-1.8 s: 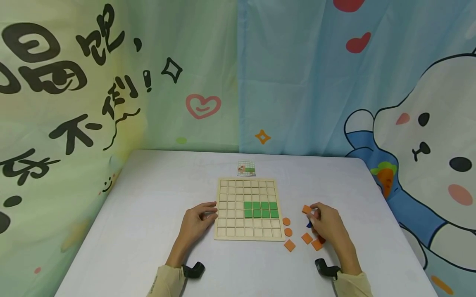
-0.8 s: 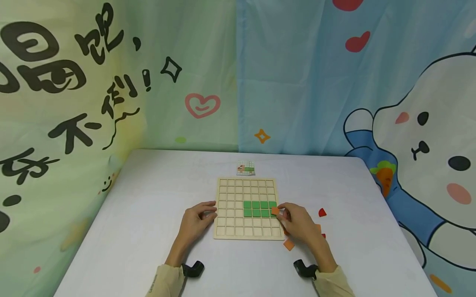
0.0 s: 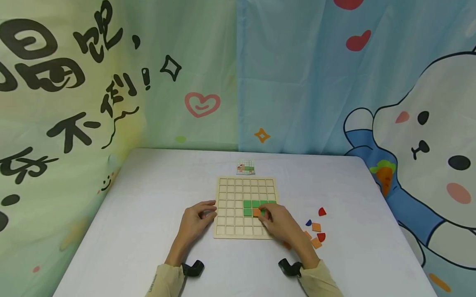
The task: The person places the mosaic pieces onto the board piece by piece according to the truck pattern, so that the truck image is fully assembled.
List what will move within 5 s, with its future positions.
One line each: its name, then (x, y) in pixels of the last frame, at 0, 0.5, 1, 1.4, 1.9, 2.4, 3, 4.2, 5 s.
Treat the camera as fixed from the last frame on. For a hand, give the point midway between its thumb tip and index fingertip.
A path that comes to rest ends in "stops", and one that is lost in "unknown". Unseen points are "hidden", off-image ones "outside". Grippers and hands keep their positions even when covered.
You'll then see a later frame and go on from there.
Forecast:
orange square tile: (257, 212) (246, 213) (241, 212) stops
right hand: (263, 212) (254, 211) (248, 211) (246, 210) (246, 210) (246, 210) (254, 211) (295, 240) (293, 241)

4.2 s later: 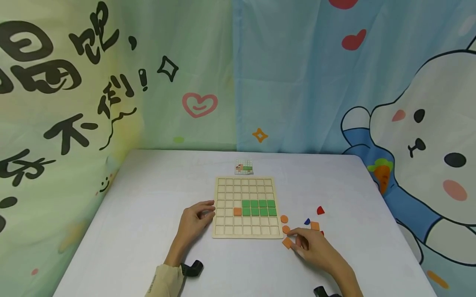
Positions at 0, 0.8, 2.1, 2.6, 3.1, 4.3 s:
orange square tile: (287, 243) (287, 243) (286, 243) (280, 239) (271, 234) (246, 220)
right hand: (293, 239) (292, 240) (292, 241) (286, 238) (278, 232) (254, 218)

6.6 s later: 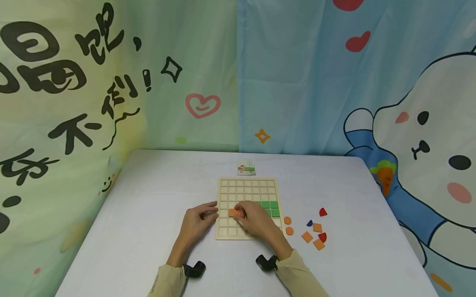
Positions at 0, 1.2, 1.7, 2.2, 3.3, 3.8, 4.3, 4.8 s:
right hand: (239, 211) (245, 212) (265, 216) (289, 221) (312, 238) (313, 238) (314, 237) (306, 233)

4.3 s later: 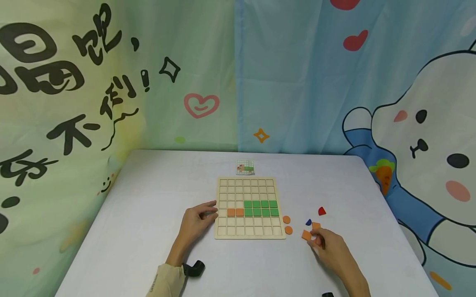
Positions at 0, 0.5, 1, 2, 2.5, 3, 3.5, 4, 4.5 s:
orange square tile: (306, 235) (300, 232) (287, 227) (265, 223) (257, 221) (248, 219) (241, 218) (234, 215) (227, 213)
right hand: (313, 236) (305, 232) (293, 226) (272, 222) (264, 220) (256, 218) (249, 216) (241, 213) (235, 211)

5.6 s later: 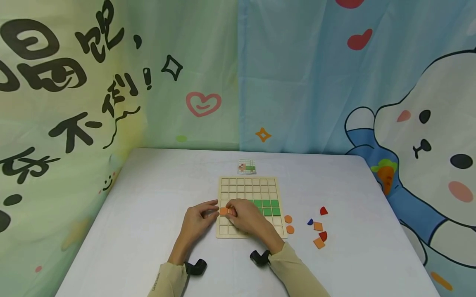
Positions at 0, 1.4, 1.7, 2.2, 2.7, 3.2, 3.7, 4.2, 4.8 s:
orange square tile: (318, 226) (318, 226) (318, 226) (318, 226) (317, 225) (316, 225) (314, 222) (305, 219) (294, 217)
right hand: (231, 209) (297, 216) (314, 220) (322, 226) (322, 225) (322, 225) (320, 223) (310, 219) (300, 216)

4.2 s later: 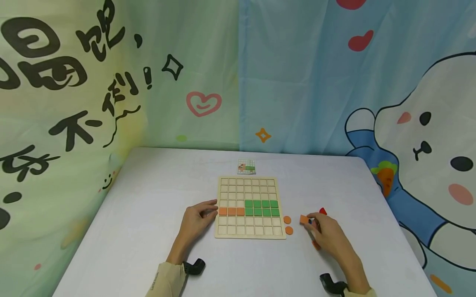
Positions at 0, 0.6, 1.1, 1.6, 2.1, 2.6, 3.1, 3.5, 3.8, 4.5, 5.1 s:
orange square tile: (304, 219) (293, 217) (283, 214) (273, 212) (262, 210) (253, 207) (244, 204) (241, 203) stops
right hand: (309, 220) (299, 217) (289, 213) (280, 212) (268, 208) (259, 206) (251, 203) (248, 202) (247, 202) (247, 202) (251, 203)

